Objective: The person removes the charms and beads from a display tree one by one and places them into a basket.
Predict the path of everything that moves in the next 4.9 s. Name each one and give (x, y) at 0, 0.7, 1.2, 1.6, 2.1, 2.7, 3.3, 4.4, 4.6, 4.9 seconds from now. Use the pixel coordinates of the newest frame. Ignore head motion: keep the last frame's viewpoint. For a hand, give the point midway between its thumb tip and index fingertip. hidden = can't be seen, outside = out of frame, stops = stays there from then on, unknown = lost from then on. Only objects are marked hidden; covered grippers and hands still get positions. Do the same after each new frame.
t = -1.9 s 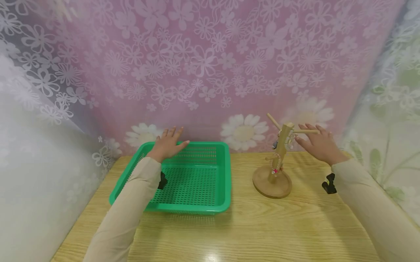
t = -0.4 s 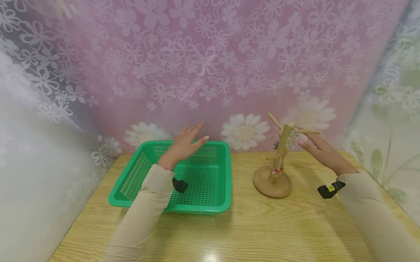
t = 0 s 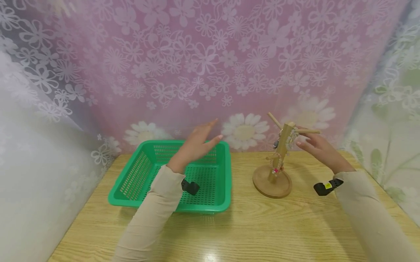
left hand: (224, 127) (252, 141) (266, 152) (273, 166) (280, 175) (278, 172) (280, 171) (279, 165) stops

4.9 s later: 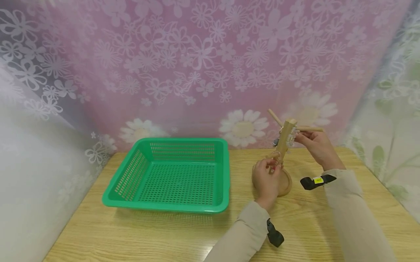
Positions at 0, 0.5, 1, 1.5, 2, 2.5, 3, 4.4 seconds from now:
pale pink bracelet with red charm: (276, 159) (274, 158) (272, 159) (270, 159) (267, 163) (252, 164) (224, 159) (193, 145)
left hand: (281, 163) (279, 162) (278, 161) (277, 161) (270, 158) (255, 156) (230, 150) (198, 138)

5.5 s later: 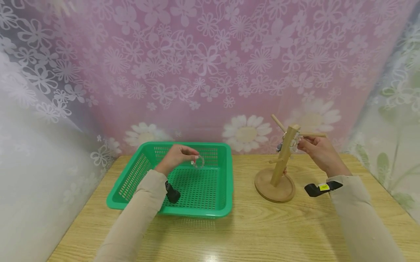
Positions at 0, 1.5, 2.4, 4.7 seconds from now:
pale pink bracelet with red charm: (198, 162) (199, 176) stops
left hand: (203, 156) (206, 155) (226, 151) (295, 146)

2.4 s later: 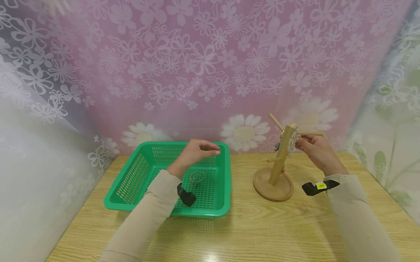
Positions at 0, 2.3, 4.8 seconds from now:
white bead bracelet: (293, 141) (293, 142) (319, 144)
left hand: (224, 151) (292, 145) (325, 136)

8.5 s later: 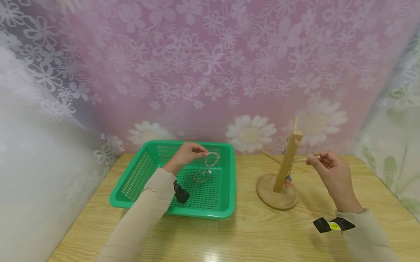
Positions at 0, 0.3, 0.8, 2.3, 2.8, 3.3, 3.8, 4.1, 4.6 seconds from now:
white bead bracelet: (212, 161) (209, 164) (207, 169) (211, 180) stops
left hand: (213, 154) (212, 158) (211, 162) (210, 158) (214, 157) (226, 161) (244, 167) (259, 173) (283, 188)
right hand: (312, 157) (312, 149) (304, 128) (308, 125) (313, 127) (317, 128) (316, 129) (316, 130) (315, 135)

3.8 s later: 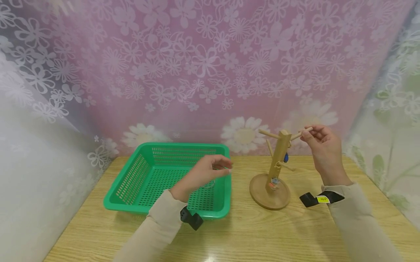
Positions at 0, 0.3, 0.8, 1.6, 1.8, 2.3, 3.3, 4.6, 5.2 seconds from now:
gray and orange cartoon keychain: (274, 183) (274, 183) (274, 183) (270, 185) (271, 184) (270, 184) (269, 182) (271, 176) (268, 173)
left hand: (238, 167) (252, 173) (276, 188) (273, 186) (274, 185) (276, 184) (277, 183) (279, 178) (276, 175)
right hand: (307, 130) (307, 130) (306, 135) (308, 141) (311, 141) stops

